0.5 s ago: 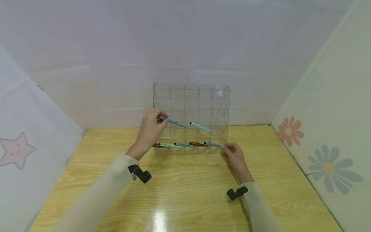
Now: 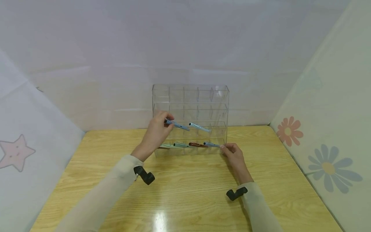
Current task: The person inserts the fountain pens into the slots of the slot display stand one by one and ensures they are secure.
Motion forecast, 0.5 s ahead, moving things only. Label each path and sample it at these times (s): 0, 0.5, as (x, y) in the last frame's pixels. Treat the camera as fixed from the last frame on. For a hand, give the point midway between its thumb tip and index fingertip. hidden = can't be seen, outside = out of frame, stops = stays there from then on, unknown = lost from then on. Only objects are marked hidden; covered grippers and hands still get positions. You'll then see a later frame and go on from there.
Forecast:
blue fountain pen: (177, 125) (185, 128)

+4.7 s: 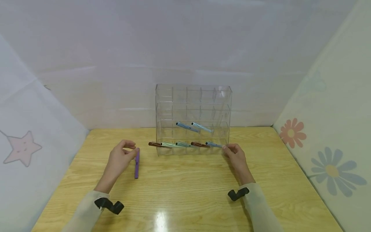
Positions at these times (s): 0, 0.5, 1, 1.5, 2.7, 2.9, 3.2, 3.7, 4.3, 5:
purple fountain pen: (137, 163) (137, 163) (137, 163) (137, 163) (132, 163) (133, 161) (134, 160) (133, 158) (130, 151) (123, 140)
left hand: (132, 146) (130, 150) (130, 152) (133, 151) (130, 148) (130, 145) (129, 145) (128, 144) (121, 139) (111, 133)

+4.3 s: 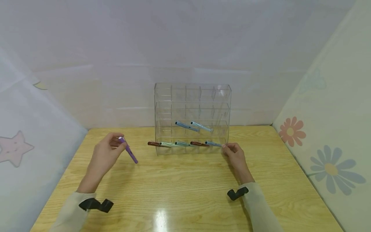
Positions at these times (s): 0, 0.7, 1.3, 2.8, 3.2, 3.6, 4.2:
purple fountain pen: (129, 150) (122, 139) (124, 129) (153, 124) (158, 124) (164, 124) (169, 126)
left hand: (120, 139) (109, 133) (111, 128) (140, 122) (145, 122) (153, 121) (160, 120)

